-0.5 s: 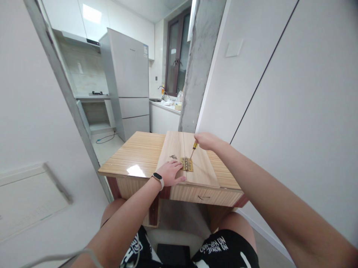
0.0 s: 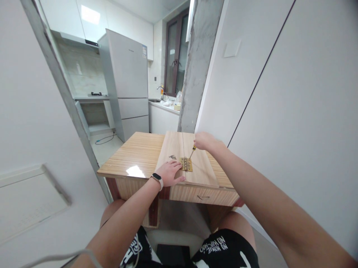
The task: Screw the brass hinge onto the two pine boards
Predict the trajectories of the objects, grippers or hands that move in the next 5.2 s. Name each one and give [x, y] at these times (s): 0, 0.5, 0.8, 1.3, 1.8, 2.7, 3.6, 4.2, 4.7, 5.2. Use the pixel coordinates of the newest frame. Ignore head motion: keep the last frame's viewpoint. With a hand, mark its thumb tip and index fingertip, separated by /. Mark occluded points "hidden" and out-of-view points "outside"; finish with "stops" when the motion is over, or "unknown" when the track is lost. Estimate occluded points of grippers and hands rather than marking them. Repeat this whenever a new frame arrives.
left hand: [186, 178]/[184, 166] [185, 178]/[184, 166] [185, 179]/[183, 166] [185, 179]/[184, 166] [185, 179]/[184, 166] [171, 160]/[174, 156] [176, 157]/[178, 159] [177, 159]/[181, 153] stops

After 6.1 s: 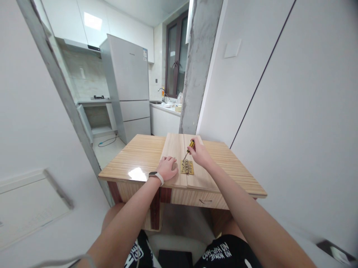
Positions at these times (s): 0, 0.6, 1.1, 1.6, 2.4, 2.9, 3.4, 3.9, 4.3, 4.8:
right hand: [189, 147]/[189, 142] [187, 145]/[186, 141] [187, 142]/[182, 140] [185, 143]/[182, 141] [182, 142]/[181, 142] [183, 143]/[182, 143] [180, 143]/[184, 144] [186, 145]/[183, 144] [181, 144]/[184, 144] [186, 142]/[182, 143]

